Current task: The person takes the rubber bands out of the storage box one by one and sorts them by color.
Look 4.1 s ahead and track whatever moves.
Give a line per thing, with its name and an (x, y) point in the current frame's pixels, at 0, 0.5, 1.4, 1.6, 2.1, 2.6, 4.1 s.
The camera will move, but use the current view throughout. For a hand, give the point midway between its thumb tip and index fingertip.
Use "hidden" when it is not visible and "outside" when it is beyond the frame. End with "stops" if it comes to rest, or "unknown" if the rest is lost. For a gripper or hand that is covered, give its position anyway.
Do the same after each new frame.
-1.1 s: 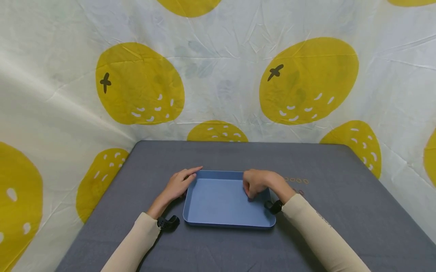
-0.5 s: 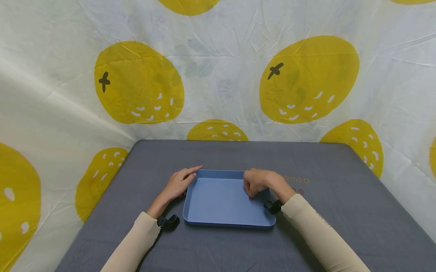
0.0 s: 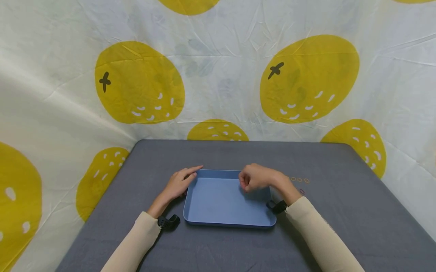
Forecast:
red rubber band: (243, 185) (249, 186) (294, 182) (300, 182) (310, 186) (311, 189) (311, 192)
right hand: (251, 190) (255, 187) (300, 182) (306, 183) (318, 189) (318, 193) (314, 180)

